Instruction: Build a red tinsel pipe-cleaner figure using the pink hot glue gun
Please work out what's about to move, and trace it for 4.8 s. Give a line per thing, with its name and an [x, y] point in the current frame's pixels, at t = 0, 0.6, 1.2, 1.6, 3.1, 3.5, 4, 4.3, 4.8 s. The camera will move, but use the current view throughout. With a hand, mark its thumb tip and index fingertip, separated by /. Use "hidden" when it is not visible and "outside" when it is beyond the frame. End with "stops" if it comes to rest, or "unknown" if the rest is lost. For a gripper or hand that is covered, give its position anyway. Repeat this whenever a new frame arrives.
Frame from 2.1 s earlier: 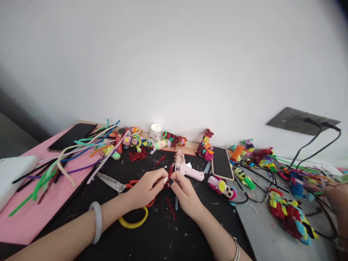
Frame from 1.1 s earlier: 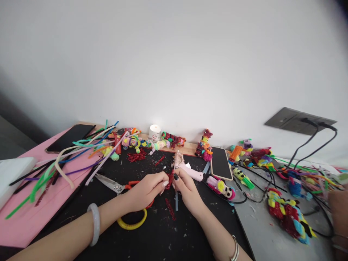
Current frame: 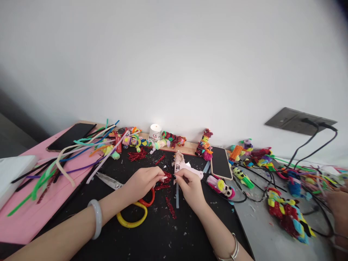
left hand: [162, 175]/[162, 181] [159, 167]/[158, 175] [157, 163]/[159, 163] [155, 160]/[157, 160] [167, 175]/[170, 173] [163, 168]/[164, 171] [161, 165]/[161, 168] [168, 182]/[168, 185] [162, 166]/[165, 171]
right hand: [175, 175]/[174, 182] [178, 173]/[177, 179] [168, 184]/[163, 174] [173, 179]/[168, 177] [173, 178]/[171, 175] [180, 174]/[178, 171] [181, 173]/[183, 185] [175, 178]/[171, 175] [193, 164]/[192, 166]

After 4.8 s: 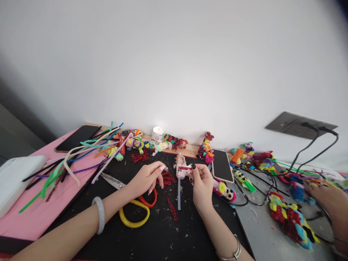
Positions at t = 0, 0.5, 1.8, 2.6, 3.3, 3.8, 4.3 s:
short red tinsel pipe-cleaner piece: hidden hidden hidden hidden hidden [146, 151] [161, 164]
left hand: [164, 168]/[167, 172] [166, 171]/[169, 173] [170, 181]/[171, 185] [170, 183]/[170, 189] [148, 161]/[149, 158] [148, 149]/[146, 152] [164, 168]/[164, 162]
right hand: [194, 166]/[193, 168] [200, 163]/[200, 165] [175, 179]/[178, 186] [173, 180]/[178, 188] [179, 175]/[181, 185] [180, 175]/[182, 184] [181, 174]/[179, 179]

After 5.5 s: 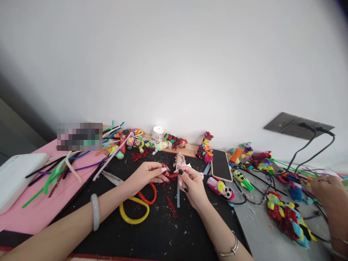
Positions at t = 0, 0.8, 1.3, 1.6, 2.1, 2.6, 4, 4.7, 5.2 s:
short red tinsel pipe-cleaner piece: [170, 173] [170, 173] [178, 172] [177, 173] [169, 172] [169, 177] [172, 174] [169, 176] [169, 176]
left hand: [168, 169]/[168, 172] [170, 175]/[171, 171] [162, 164]/[161, 155] [155, 160]/[155, 155] [168, 173]/[167, 176] [168, 181]/[167, 186] [170, 174]/[167, 179] [166, 180]/[166, 181] [165, 180]/[165, 183]
right hand: [180, 170]/[177, 172] [175, 176]/[176, 172] [177, 174]/[179, 172] [177, 174]/[178, 172] [173, 179]/[173, 176] [171, 179]/[171, 186] [174, 178]/[170, 175] [172, 177]/[173, 183] [172, 177]/[173, 184]

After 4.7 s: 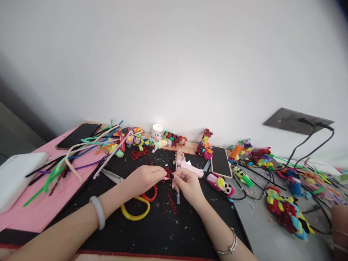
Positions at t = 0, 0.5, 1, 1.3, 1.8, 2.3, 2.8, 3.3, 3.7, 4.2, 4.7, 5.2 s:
scissors with red and yellow handles: [135, 196] [135, 196] [135, 196] [135, 196] [135, 196] [135, 196] [135, 196] [132, 190] [130, 189] [174, 167] [173, 172] [174, 174]
short red tinsel pipe-cleaner piece: [169, 173] [169, 173] [169, 173] [169, 173] [170, 173] [170, 174] [170, 172] [153, 147] [136, 132] [140, 138] [152, 145] [154, 148]
left hand: [166, 178]/[166, 179] [165, 178]/[165, 181] [166, 178]/[166, 179] [166, 177]/[168, 179] [165, 177]/[167, 180] [166, 177]/[169, 177] [165, 173]/[169, 174] [154, 151]/[152, 150] [138, 137]/[137, 134] [140, 139]/[140, 139] [150, 147]/[150, 149] [156, 153]/[154, 157]
right hand: [172, 175]/[173, 181] [172, 175]/[173, 181] [173, 174]/[173, 180] [172, 174]/[173, 180] [172, 174]/[174, 180] [171, 176]/[172, 177] [174, 174]/[174, 169] [141, 204]/[139, 191] [134, 202]/[142, 199] [167, 173]/[172, 180] [164, 174]/[174, 180] [165, 175]/[176, 182]

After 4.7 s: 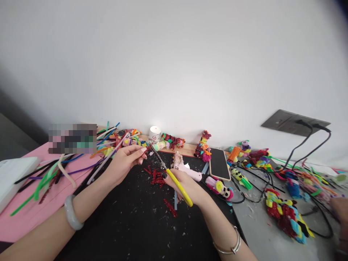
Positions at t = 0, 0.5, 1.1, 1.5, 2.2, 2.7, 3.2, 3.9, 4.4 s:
scissors with red and yellow handles: [171, 175] [171, 178] [170, 178] [174, 173] [128, 195] stops
short red tinsel pipe-cleaner piece: [148, 149] [151, 152] [151, 152] [142, 145] hidden hidden hidden hidden hidden
left hand: [147, 150]/[147, 152] [153, 156]/[151, 160] [152, 157]/[150, 161] [143, 147]/[144, 147] [142, 152]/[148, 153] [147, 167]/[155, 163] [150, 167]/[154, 156] [149, 162]/[152, 151] [135, 157]/[142, 150]
right hand: [161, 178]/[171, 184] [162, 179]/[173, 187] [162, 179]/[174, 187] [169, 174]/[176, 182] [139, 186]/[139, 185] [174, 157]/[171, 160] [163, 163]/[158, 159] [161, 164]/[157, 166] [153, 161]/[148, 160]

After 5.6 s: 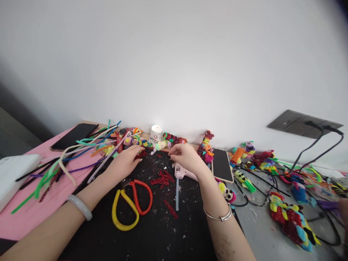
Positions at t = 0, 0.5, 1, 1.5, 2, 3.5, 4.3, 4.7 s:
bunch of cut red tinsel pieces: [163, 179] [159, 178] [160, 164] [157, 169] [161, 165] [162, 157] [162, 157] hidden
red tinsel pipe-cleaner strip: [171, 210] [171, 210] [171, 210] [171, 210] [171, 210] [172, 211] [166, 151] [156, 155]
left hand: [142, 157]/[147, 150] [150, 159]/[151, 151] [150, 158]/[153, 152] [150, 161]/[155, 155] [150, 160]/[154, 155] [150, 159]/[154, 156] [143, 150]/[148, 150] [154, 160]/[153, 157]
right hand: [172, 156]/[169, 156] [165, 178]/[161, 172] [165, 163]/[163, 163] [164, 164]/[163, 162] [166, 168]/[160, 165] [168, 202]/[167, 196] [170, 153]/[164, 145] [159, 159]/[155, 158]

